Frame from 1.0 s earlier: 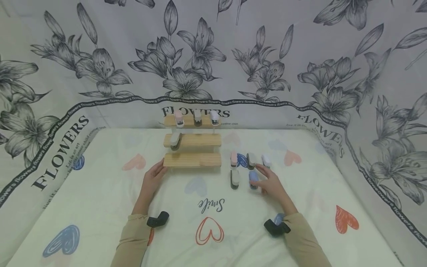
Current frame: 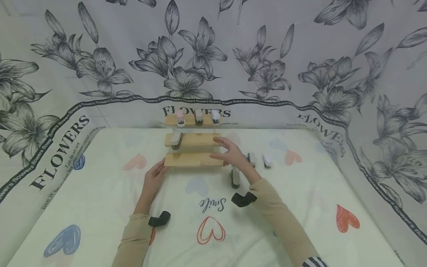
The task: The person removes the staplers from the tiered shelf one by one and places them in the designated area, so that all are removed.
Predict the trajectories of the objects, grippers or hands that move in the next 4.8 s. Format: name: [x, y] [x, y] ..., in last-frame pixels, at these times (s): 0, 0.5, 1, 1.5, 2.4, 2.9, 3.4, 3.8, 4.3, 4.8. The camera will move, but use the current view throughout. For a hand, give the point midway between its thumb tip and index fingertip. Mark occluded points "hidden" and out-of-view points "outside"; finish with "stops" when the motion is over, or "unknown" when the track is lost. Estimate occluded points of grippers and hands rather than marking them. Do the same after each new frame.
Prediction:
gray mini stapler: [176, 139] [176, 139] [176, 139] [178, 138] [182, 145] [196, 148] [218, 154] [238, 160] [261, 171] [268, 180]
right hand: [207, 146] [184, 141] [172, 137] [172, 137] [175, 145] [189, 148] [213, 153] [234, 160] [256, 170] [265, 179]

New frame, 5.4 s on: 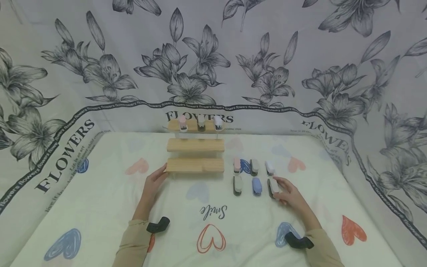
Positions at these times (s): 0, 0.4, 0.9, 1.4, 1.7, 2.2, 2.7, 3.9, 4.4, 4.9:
lavender-white mini stapler: [218, 123] [218, 123] [218, 123] [218, 123] [218, 123] [218, 123] [218, 123] [227, 132] [237, 151] [240, 195]
right hand: [270, 186] [270, 186] [271, 186] [268, 161] [247, 139] [223, 124] [215, 122] [218, 131] [228, 151] [233, 195]

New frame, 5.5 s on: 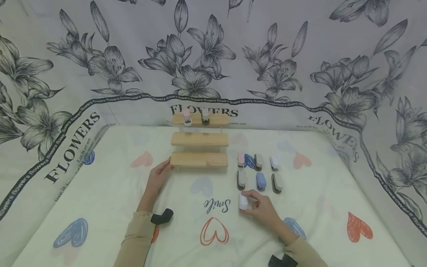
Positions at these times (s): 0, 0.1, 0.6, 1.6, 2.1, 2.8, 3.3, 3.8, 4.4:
gray mini stapler: [205, 116] [205, 116] [205, 116] [205, 116] [205, 116] [206, 117] [205, 120] [208, 129] [233, 156]
right hand: [236, 204] [236, 204] [235, 205] [234, 159] [207, 118] [199, 116] [199, 118] [204, 128] [229, 154]

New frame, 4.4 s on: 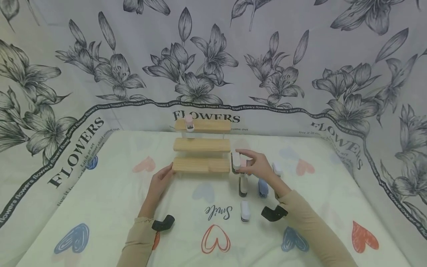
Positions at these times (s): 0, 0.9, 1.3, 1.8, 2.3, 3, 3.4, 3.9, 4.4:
gray mini stapler: [236, 162] [263, 207] [267, 215] stops
right hand: [231, 159] [261, 207] [265, 214] [264, 214] [270, 195] [221, 136] [199, 115] [185, 114] [182, 121]

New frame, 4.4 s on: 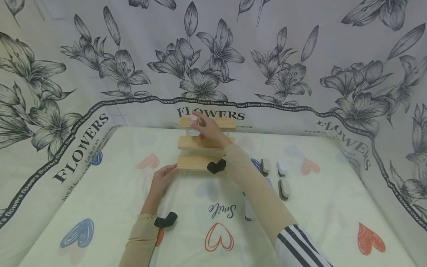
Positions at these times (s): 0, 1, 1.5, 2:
pink mini stapler: [194, 120] [209, 141] [244, 168] [281, 196]
right hand: [186, 118] [204, 139] [239, 168] [275, 195]

